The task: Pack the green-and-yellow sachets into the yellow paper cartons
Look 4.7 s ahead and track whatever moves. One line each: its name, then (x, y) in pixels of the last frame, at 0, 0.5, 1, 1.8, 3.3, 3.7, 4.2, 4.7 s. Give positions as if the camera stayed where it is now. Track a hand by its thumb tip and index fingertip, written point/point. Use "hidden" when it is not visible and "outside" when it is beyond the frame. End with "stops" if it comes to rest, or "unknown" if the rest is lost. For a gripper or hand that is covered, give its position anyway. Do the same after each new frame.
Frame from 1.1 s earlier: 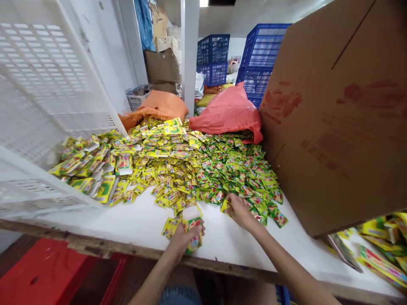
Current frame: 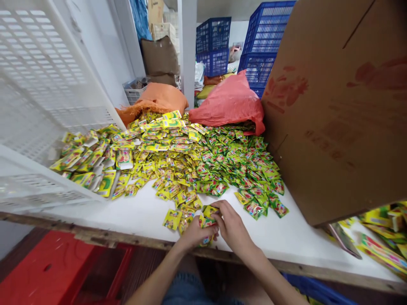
left hand: (220, 228)/(217, 227) (219, 229)/(218, 228) (220, 231)/(218, 230) (219, 231)/(218, 232) (219, 228)/(221, 229) (221, 230)/(222, 229) (221, 230)/(223, 235) (221, 228)/(223, 234)
right hand: (217, 215)/(210, 207) (212, 218)/(211, 214) (211, 214)/(214, 212) (208, 211)/(207, 214) (217, 216)/(216, 209) (215, 215)/(218, 217) (215, 217)/(215, 214) (214, 213)/(216, 214)

